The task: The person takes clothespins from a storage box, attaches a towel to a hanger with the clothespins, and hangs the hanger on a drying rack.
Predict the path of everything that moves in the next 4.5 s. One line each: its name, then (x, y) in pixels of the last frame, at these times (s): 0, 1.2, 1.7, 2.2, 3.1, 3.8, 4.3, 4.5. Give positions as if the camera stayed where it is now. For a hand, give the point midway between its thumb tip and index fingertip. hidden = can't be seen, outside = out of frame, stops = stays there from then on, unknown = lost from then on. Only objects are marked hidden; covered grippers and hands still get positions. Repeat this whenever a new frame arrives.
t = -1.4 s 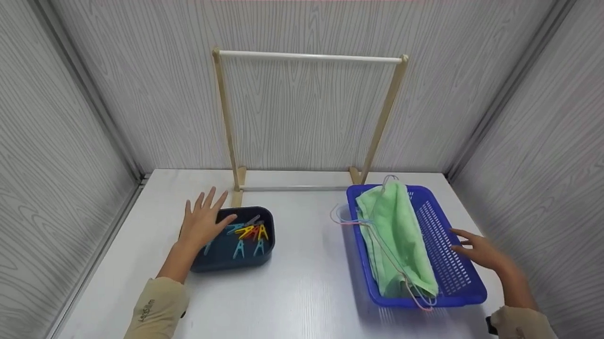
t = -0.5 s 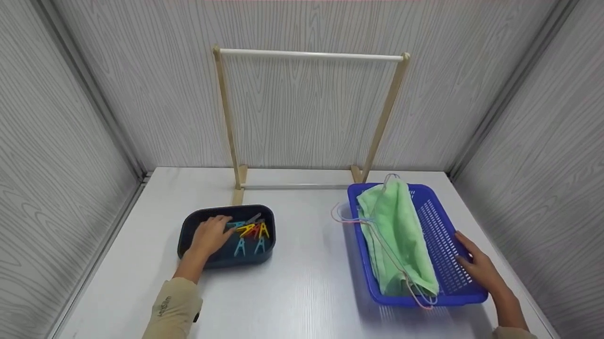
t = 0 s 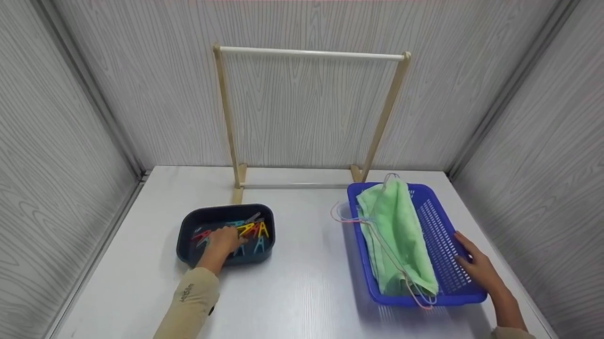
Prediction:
light blue clothespin: (240, 250) (240, 240) (237, 234) (240, 229) (233, 220) (236, 218) (239, 215) (240, 214)
left hand: (237, 235) (231, 237) (232, 225) (237, 219) (232, 212) (235, 210) stops

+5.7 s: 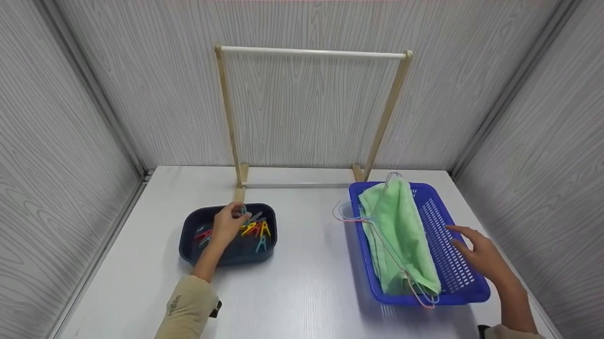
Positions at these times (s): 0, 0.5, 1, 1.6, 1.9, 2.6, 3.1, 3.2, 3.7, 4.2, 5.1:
blue wire hanger: (382, 231) (382, 231) (382, 231) (424, 208) (445, 193) (451, 195) (394, 227) (392, 227) (428, 200) (435, 190) (451, 188)
light green towel: (401, 237) (401, 237) (401, 237) (405, 238) (415, 237) (419, 238) (412, 235) (411, 235) (419, 238) (421, 237) (429, 238)
right hand: (443, 230) (407, 244) (406, 273) (441, 255) (464, 240) (468, 245) (427, 264) (429, 266) (458, 252) (464, 239) (487, 228)

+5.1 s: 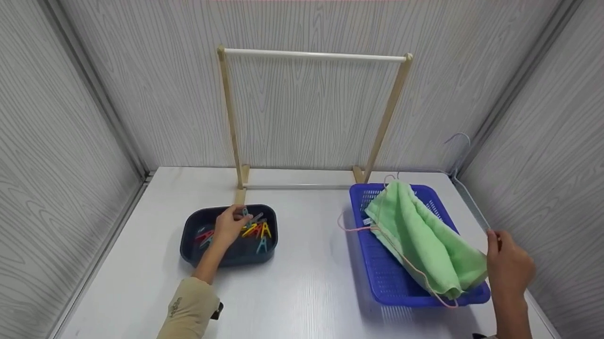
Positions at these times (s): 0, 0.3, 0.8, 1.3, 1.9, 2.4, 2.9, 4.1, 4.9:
light blue clothespin: (245, 213) (247, 212) (246, 211) (246, 211) (246, 209) (251, 201) (254, 195) (263, 173) (270, 163)
blue wire hanger: (451, 190) (457, 189) (463, 186) (479, 178) (493, 157) (461, 143) (431, 138) (386, 138) (369, 142)
light green towel: (429, 240) (438, 239) (443, 236) (448, 227) (445, 206) (417, 196) (401, 194) (369, 197) (357, 201)
left hand: (245, 207) (246, 206) (246, 206) (246, 207) (246, 203) (249, 192) (252, 185) (258, 163) (265, 154)
right hand: (487, 230) (498, 227) (507, 234) (523, 235) (538, 224) (518, 200) (493, 184) (454, 170) (440, 170)

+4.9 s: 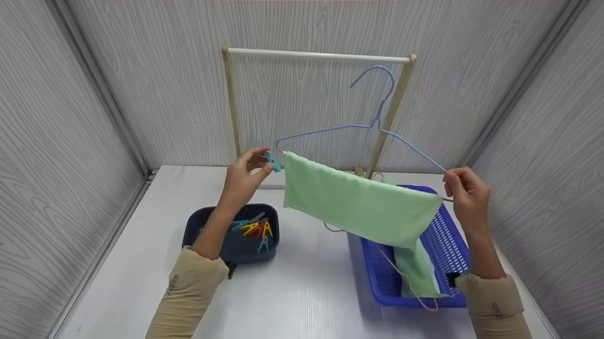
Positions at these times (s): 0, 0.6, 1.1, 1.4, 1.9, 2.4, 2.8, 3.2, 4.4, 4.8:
blue wire hanger: (372, 142) (364, 145) (362, 145) (362, 146) (361, 146) (359, 147) (360, 148) (359, 149) (356, 155) (355, 154)
light green towel: (359, 202) (354, 205) (352, 206) (352, 207) (350, 208) (349, 209) stops
right hand: (442, 171) (436, 174) (434, 174) (433, 174) (432, 174) (431, 175) stops

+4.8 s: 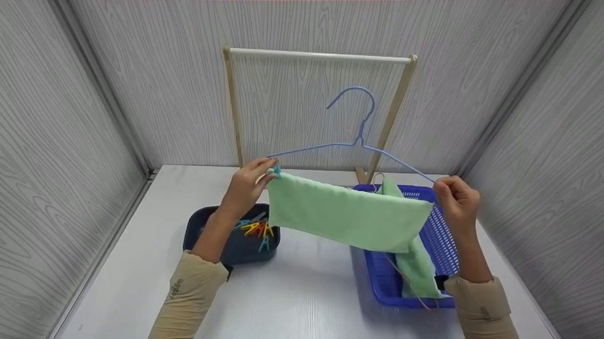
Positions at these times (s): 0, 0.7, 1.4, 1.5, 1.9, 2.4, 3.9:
left hand: (273, 164) (271, 164) (271, 166) (271, 166) (266, 167) (245, 177) (211, 227)
right hand: (431, 181) (426, 179) (419, 173) (417, 173) (422, 172) (431, 171) (429, 174)

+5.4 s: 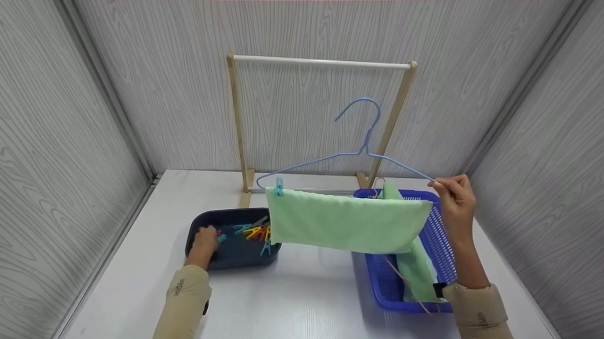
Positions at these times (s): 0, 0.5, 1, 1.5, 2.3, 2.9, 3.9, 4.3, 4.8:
light blue clothespin: (279, 187) (280, 187) (280, 187) (282, 179) (286, 175) (281, 179) hidden hidden hidden
light blue clothespin: (220, 239) (220, 238) (222, 229) (229, 211) (250, 196) (270, 194) (291, 192) (296, 188) (309, 186)
blue wire hanger: (361, 164) (360, 164) (361, 164) (364, 158) (366, 155) (358, 158) (352, 161) stops
left hand: (209, 234) (210, 234) (215, 223) (221, 203) (240, 186) (262, 185) (282, 183) (287, 179) (301, 177)
right hand: (429, 179) (428, 179) (429, 178) (430, 176) (431, 175) (424, 176) (419, 176) stops

